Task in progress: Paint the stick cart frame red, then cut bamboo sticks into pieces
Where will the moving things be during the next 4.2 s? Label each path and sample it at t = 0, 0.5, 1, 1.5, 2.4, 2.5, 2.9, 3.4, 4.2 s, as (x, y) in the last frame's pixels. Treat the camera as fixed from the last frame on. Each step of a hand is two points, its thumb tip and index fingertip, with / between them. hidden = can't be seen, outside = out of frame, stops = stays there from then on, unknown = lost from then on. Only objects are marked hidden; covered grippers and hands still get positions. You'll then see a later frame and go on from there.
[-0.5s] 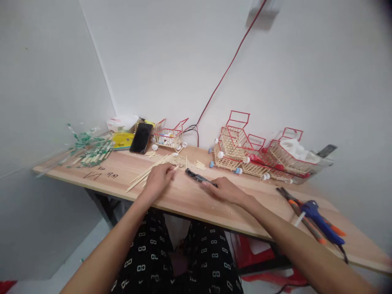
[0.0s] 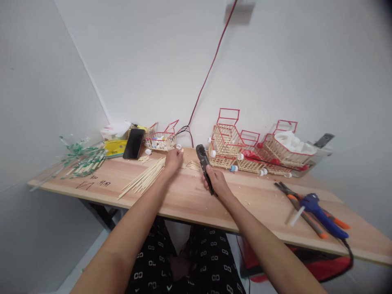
black cutting pliers: (205, 167) (205, 168) (205, 168) (208, 167) (221, 161) (221, 162) (221, 161) (219, 162) (215, 164)
short bamboo stick pieces: hidden hidden (189, 164) (176, 159) (202, 178) (202, 179) (203, 178) (199, 169) (204, 175)
left hand: (182, 154)/(183, 159) (193, 159)/(192, 162) (196, 160)/(194, 165) (175, 153)/(174, 157) (199, 178)/(199, 182) (200, 178)/(200, 182) (204, 181)/(204, 185) (201, 174)/(198, 180) (205, 179)/(206, 181)
right hand: (207, 167)/(203, 180) (210, 169)/(203, 183) (209, 169)/(203, 183) (207, 167)/(203, 179) (210, 166)/(209, 168) (209, 166)/(209, 168) (209, 166)/(208, 169) (208, 166)/(205, 168) (205, 170)/(206, 174)

